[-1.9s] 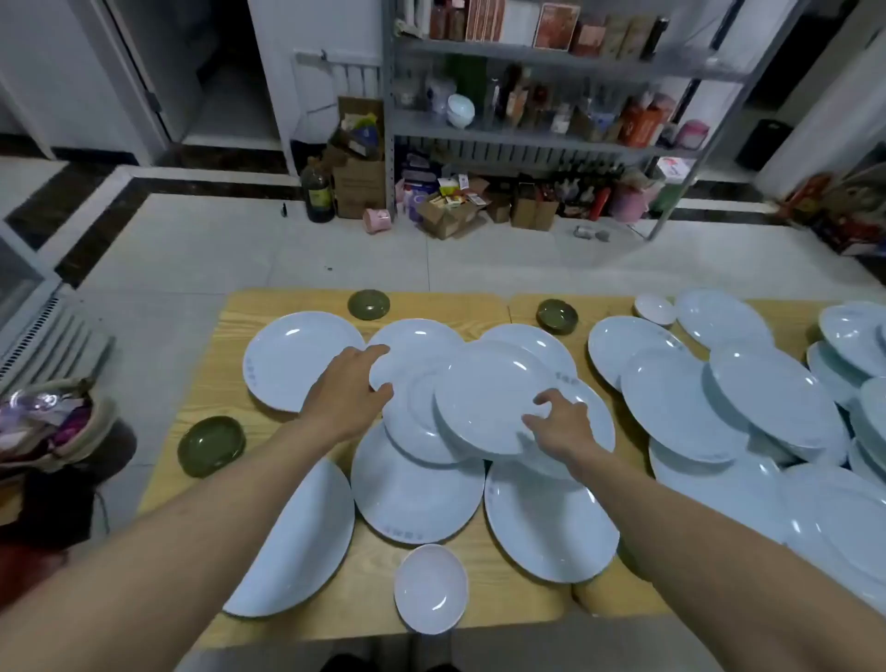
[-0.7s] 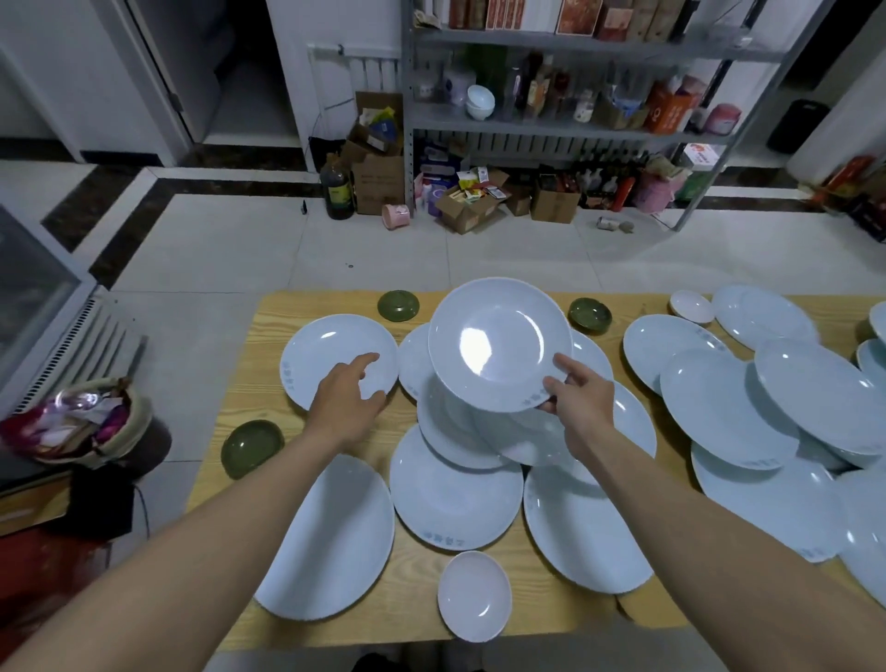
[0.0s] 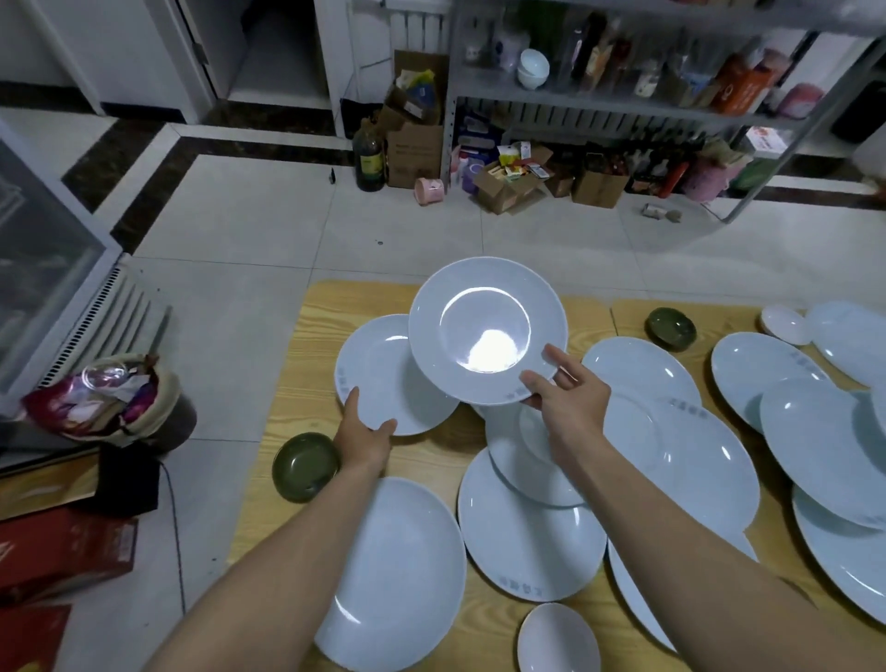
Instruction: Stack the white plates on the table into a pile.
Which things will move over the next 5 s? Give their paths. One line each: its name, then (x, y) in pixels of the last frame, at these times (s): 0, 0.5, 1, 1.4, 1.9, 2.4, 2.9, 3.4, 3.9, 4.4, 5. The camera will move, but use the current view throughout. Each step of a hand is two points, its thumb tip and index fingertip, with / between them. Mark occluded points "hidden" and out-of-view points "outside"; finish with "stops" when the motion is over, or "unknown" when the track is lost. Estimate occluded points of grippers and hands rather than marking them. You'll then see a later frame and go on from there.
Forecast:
white plate: (487, 330) (478, 314) (478, 394) (454, 489) (446, 539) (405, 557) (399, 566) (384, 563) stops
white plate: (395, 374) (384, 362) (370, 481) (365, 576) (372, 595) (363, 603) (373, 588) hidden hidden hidden hidden
white plate: (598, 423) (598, 423) (598, 423) (598, 423) (598, 423) (598, 423) (598, 423) (598, 423) (598, 423) (598, 423) (616, 440)
left hand: (392, 418)/(356, 389) (374, 416)/(339, 379) (350, 558)/(294, 500) (340, 654)/(286, 592) (333, 656)/(297, 593) (326, 641)/(299, 567) (312, 637)/(289, 566) (305, 640)/(301, 565) (429, 573)/(414, 484) (601, 493)/(585, 427) (599, 431)/(555, 427)
right hand: (523, 375)/(542, 347) (516, 367)/(542, 334) (537, 474)/(566, 419) (521, 581)/(549, 513) (503, 622)/(527, 566) (454, 618)/(475, 573) (445, 616)/(489, 558) (437, 615)/(452, 583) (473, 581)/(519, 481) (645, 493)/(680, 421) (662, 441)/(681, 443)

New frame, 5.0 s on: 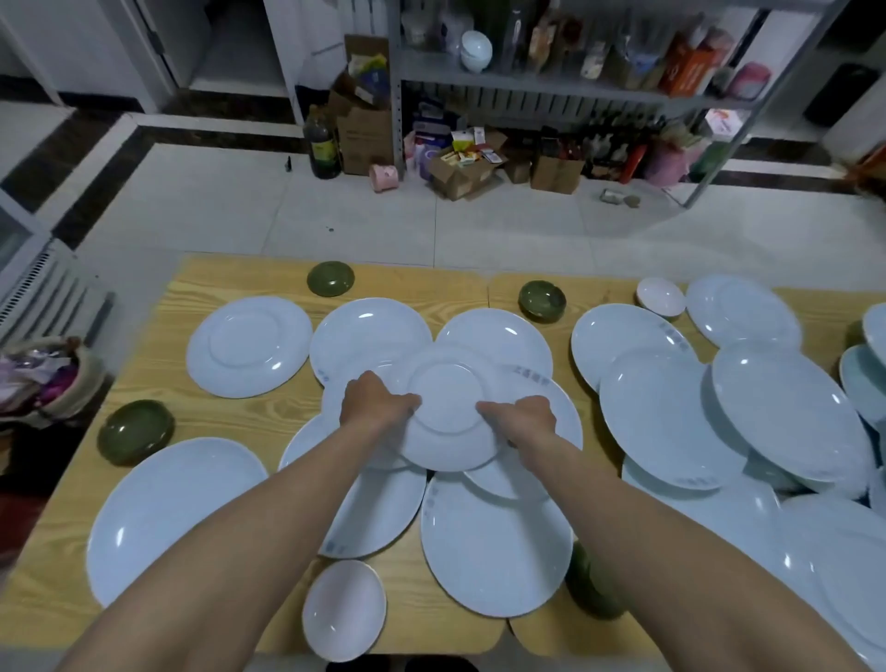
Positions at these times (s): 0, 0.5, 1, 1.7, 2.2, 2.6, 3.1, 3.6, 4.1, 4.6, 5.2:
white plate: (447, 405) (463, 329) (509, 310) (565, 344) (576, 363) (568, 381) (576, 353) (460, 302) (198, 406) (197, 459) (191, 522)
white plate: (526, 434) (526, 434) (526, 434) (526, 434) (526, 434) (511, 440) (510, 419) (391, 404) (76, 525) (127, 567) (133, 561)
left hand: (421, 395)/(385, 392) (431, 336)/(394, 318) (440, 280)/(448, 283) (459, 372)/(451, 344) (481, 462)/(455, 414) (489, 473)/(453, 425) (485, 463)/(432, 407) (372, 461)/(282, 399) (74, 584)/outside (92, 623)/(49, 558) (98, 592)/(78, 534)
right hand: (477, 404)/(507, 407) (498, 338)/(519, 338) (580, 321)/(589, 331) (598, 411)/(628, 380) (608, 432)/(638, 405) (605, 447)/(632, 421) (618, 421)/(643, 388) (534, 411)/(567, 347) (226, 528)/(301, 444) (201, 567)/(282, 494) (197, 594)/(257, 538)

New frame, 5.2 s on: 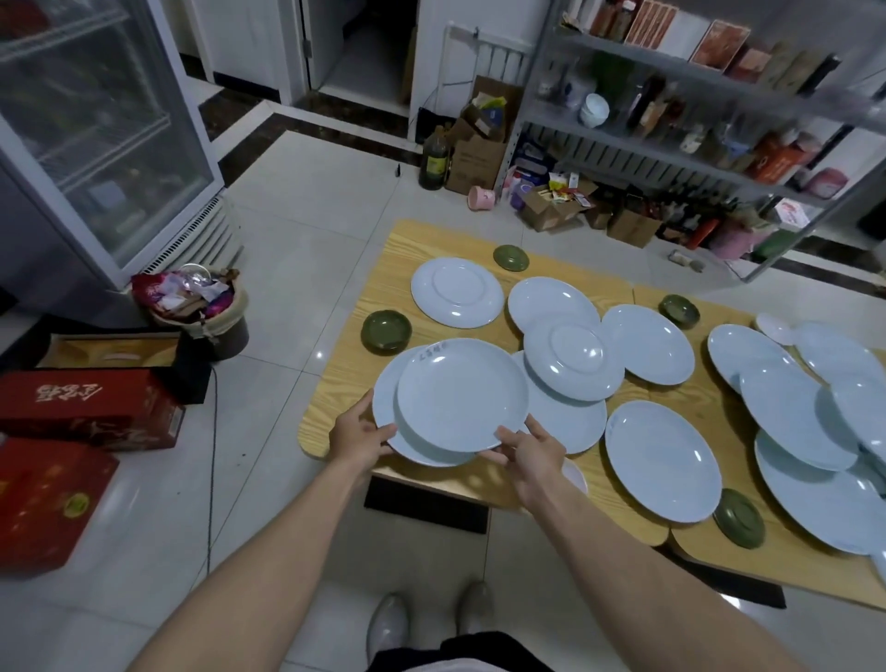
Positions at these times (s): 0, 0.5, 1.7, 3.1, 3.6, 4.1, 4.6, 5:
white plate: (462, 395) (448, 401) (434, 399) stops
white plate: (573, 356) (573, 356) (573, 356) (602, 296) (640, 274) (614, 288) (608, 286) (609, 279)
left hand: (396, 427)/(373, 387) (389, 429)/(376, 389) (555, 354)/(551, 309) (584, 307)/(558, 300) (592, 270)/(590, 263) (554, 293)/(551, 278) (539, 334)/(512, 306) (536, 330)/(521, 296)
right hand: (493, 434)/(511, 415) (481, 438)/(491, 432) (577, 355)/(600, 310) (630, 309)/(652, 303) (686, 286)/(682, 279) (650, 320)/(659, 308) (633, 318)/(647, 312) (633, 312)/(645, 307)

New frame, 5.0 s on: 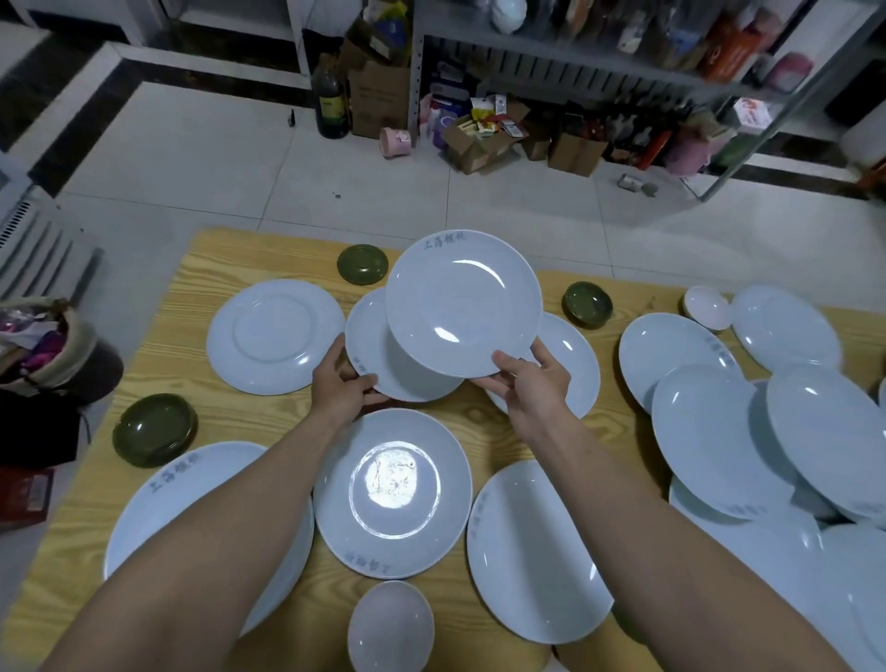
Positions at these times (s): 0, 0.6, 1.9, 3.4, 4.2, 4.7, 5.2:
white plate: (464, 303) (447, 275) (279, 524) (216, 536) (208, 516) stops
white plate: (403, 346) (355, 347) (188, 569) (187, 579) hidden hidden hidden
left hand: (378, 384)/(358, 334) (319, 412)/(257, 348) (116, 630)/(94, 567) (82, 613)/(95, 568) (212, 443)/(184, 379) (222, 340)/(199, 336) (248, 331)/(209, 330)
right hand: (490, 359)/(518, 335) (485, 367)/(522, 324) outside/(354, 584) (232, 602)/(278, 579) (245, 470)/(294, 376) (295, 339)/(341, 336) (286, 328)/(334, 335)

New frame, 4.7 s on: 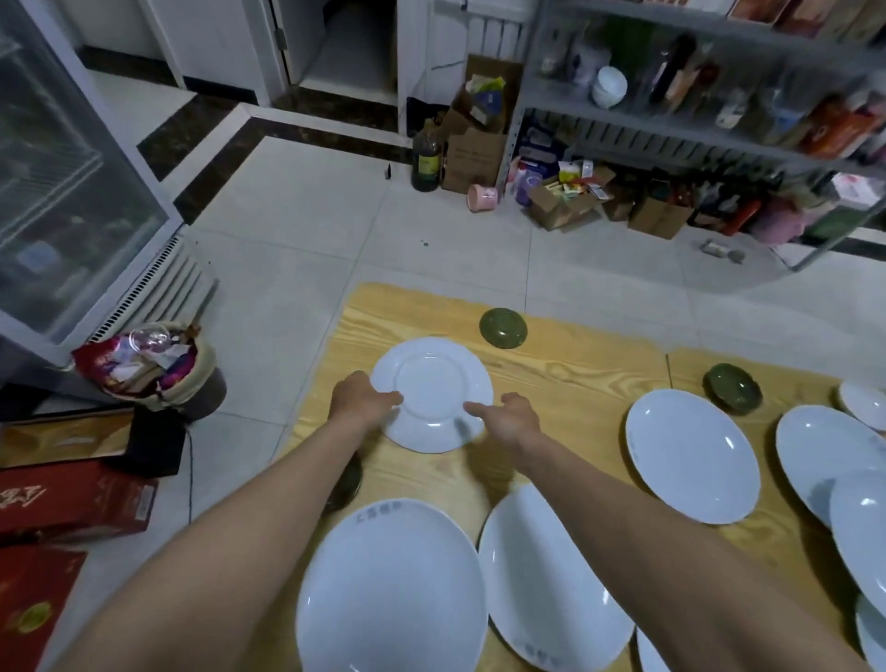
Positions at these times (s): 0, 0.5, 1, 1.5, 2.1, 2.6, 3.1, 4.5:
white plate: (431, 394) (430, 391) (481, 332) (646, 453) (812, 441) (809, 416) (836, 418) (584, 630)
white plate: (692, 456) (692, 456) (692, 456) (692, 456) (692, 456) (690, 453) (706, 440) (391, 646)
left hand: (399, 396)/(373, 388) (410, 386)/(373, 381) (448, 359)/(412, 330) (570, 473)/(574, 435) (661, 452)/(655, 421) (653, 469)/(630, 421) (660, 467)/(632, 406) outside/(292, 616)
right hand: (469, 403)/(500, 401) (448, 387)/(485, 397) (514, 360)/(547, 358) (726, 520)/(719, 478) (841, 520)/(861, 490) (827, 476)/(848, 463) (859, 491)/(875, 466) outside

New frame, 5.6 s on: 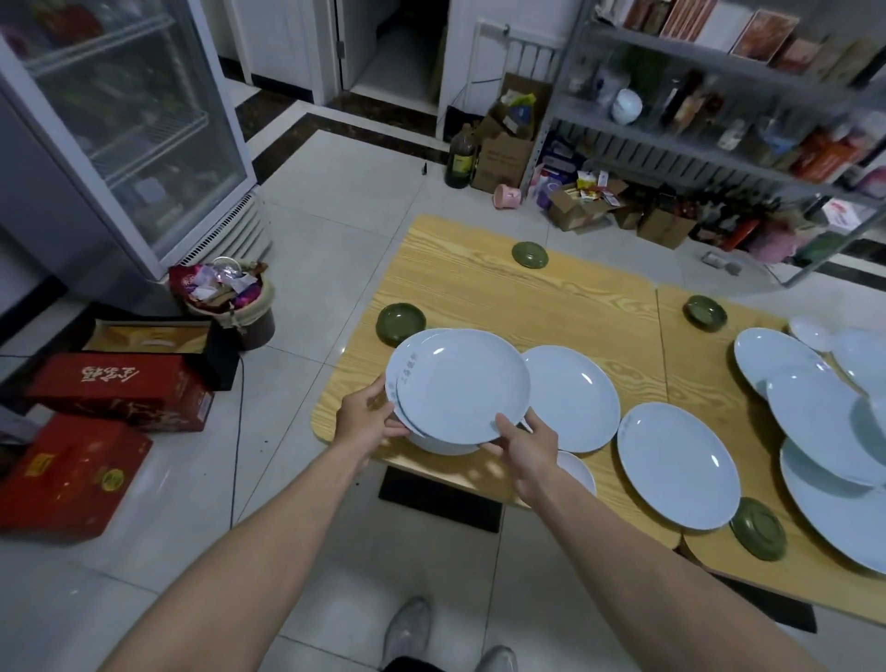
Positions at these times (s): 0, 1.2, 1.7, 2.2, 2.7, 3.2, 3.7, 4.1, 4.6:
white plate: (678, 466) (678, 466) (678, 466) (678, 466) (669, 462) (706, 424) (703, 352) (684, 346) (694, 339)
white plate: (566, 399) (566, 399) (566, 399) (566, 399) (566, 399) (566, 399) (566, 399) (557, 397) (596, 367)
left hand: (395, 403)/(387, 373) (428, 395)/(420, 357) (605, 418)/(601, 359) (636, 453)/(627, 403) (614, 466)/(604, 419) (590, 441)/(576, 403) (555, 418)/(534, 389) (546, 427)/(530, 407) (577, 399)/(557, 365)
right hand: (492, 417)/(506, 399) (510, 419)/(534, 371) (651, 441)/(673, 377) (704, 490)/(713, 470) (706, 520)/(714, 510) (742, 485)/(763, 464) (740, 411)/(765, 392) (719, 400)/(741, 381) (731, 394)/(753, 375)

